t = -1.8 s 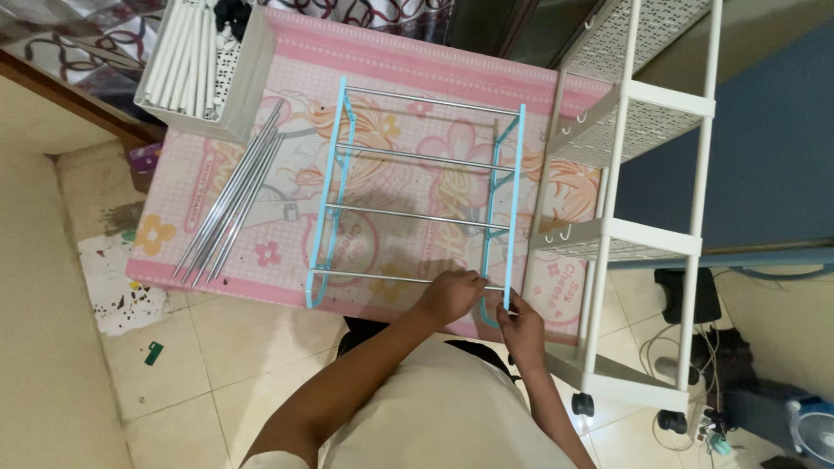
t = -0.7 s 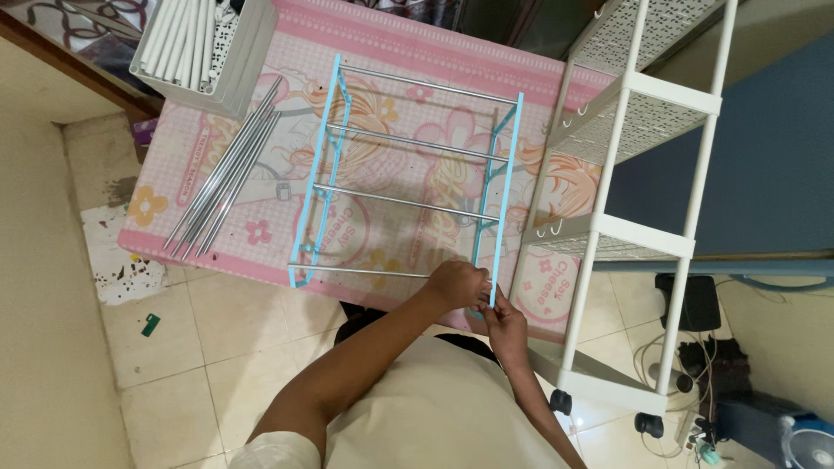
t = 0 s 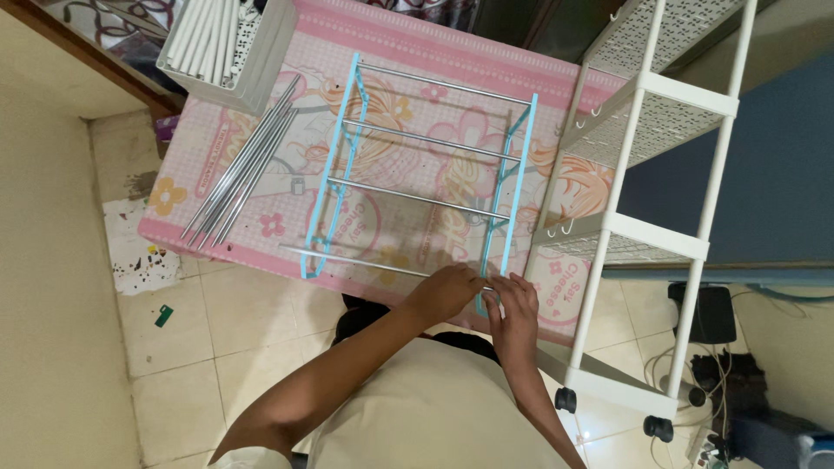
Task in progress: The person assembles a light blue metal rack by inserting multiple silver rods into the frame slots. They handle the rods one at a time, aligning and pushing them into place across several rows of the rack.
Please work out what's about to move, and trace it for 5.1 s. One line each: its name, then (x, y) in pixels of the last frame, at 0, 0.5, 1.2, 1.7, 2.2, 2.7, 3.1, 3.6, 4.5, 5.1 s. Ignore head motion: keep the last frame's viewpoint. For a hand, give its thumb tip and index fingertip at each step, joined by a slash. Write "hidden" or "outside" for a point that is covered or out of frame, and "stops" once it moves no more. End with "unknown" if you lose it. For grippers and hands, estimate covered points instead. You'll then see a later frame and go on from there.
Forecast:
silver metal rod: (388, 267) (353, 260) (224, 203) (205, 168) (216, 167) (197, 157) (197, 157) hidden hidden hidden
left hand: (470, 296)/(480, 284) (354, 270)/(362, 258) (187, 261)/(177, 256) (172, 232)/(161, 225) (179, 231)/(168, 219) (179, 217)/(174, 207) (240, 204)/(239, 193) (308, 214)/(301, 182) (300, 217)/(301, 184) (337, 194)/(341, 170)
right hand: (487, 298)/(490, 281) (456, 270)/(457, 262) (279, 161)/(270, 140) (256, 153)/(239, 120) (260, 162)/(245, 125) (229, 157)/(221, 125) (282, 163)/(277, 148) (308, 178)/(311, 171) (302, 181)/(306, 176) (376, 181)/(370, 161)

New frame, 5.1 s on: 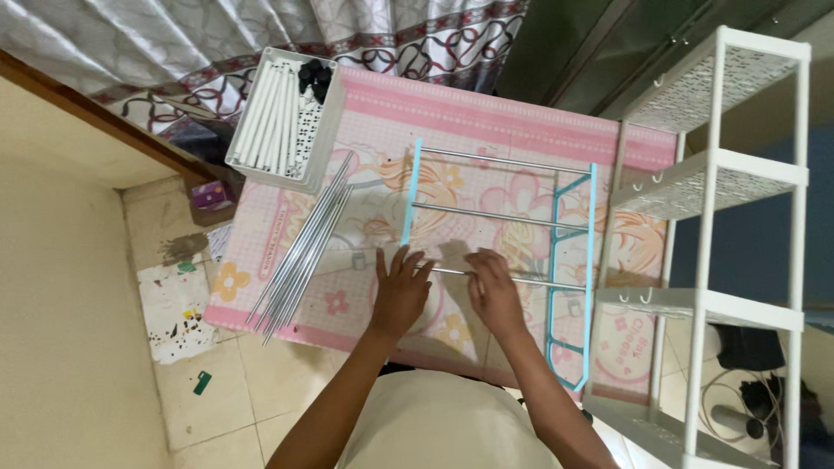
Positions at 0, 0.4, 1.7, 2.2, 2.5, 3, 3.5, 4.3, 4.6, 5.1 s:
silver metal rod: (495, 278) (488, 282) (478, 285) (472, 290) (447, 286) (317, 276) (293, 261) stops
left hand: (427, 286)/(431, 264) (502, 294)/(506, 280) (567, 307)/(568, 303) (486, 302)/(497, 288) (365, 314)/(369, 302) (259, 334)/(253, 334) (249, 319)/(247, 319) (256, 309)/(252, 303) (266, 306)/(265, 299) (356, 282)/(356, 273)
right hand: (471, 276)/(467, 259) (586, 309)/(601, 287) (592, 315)/(599, 298) (585, 294)/(586, 290) (530, 271)/(531, 265) (370, 250)/(361, 225) (326, 242)/(314, 209) (323, 241)/(313, 205) (318, 247)/(311, 219) (408, 263)/(399, 244)

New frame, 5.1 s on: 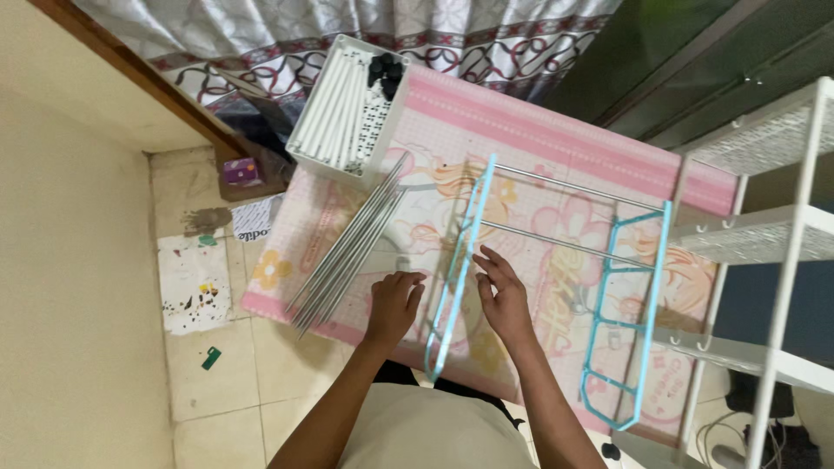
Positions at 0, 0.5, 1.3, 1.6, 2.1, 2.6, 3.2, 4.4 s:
light blue rack frame: (555, 287) (549, 282) (510, 316) (499, 322) (505, 316) (506, 317) (506, 313) (482, 311)
silver metal rod: (568, 245) (568, 245) (528, 282) (519, 287) (522, 289) (524, 288) (526, 283) (503, 281)
left hand: (421, 288)/(422, 278) (467, 294)/(467, 260) (417, 327)/(425, 292) (410, 334)/(415, 299) (429, 291)/(426, 259) (429, 286)/(430, 256) (431, 283)/(430, 253) (592, 313)/(594, 308)
right hand: (481, 278)/(475, 257) (547, 274)/(544, 253) (551, 297)/(546, 284) (534, 297)/(532, 288) (447, 273)/(446, 262) (437, 265)/(441, 261) (448, 266)/(446, 249) (605, 328)/(612, 307)

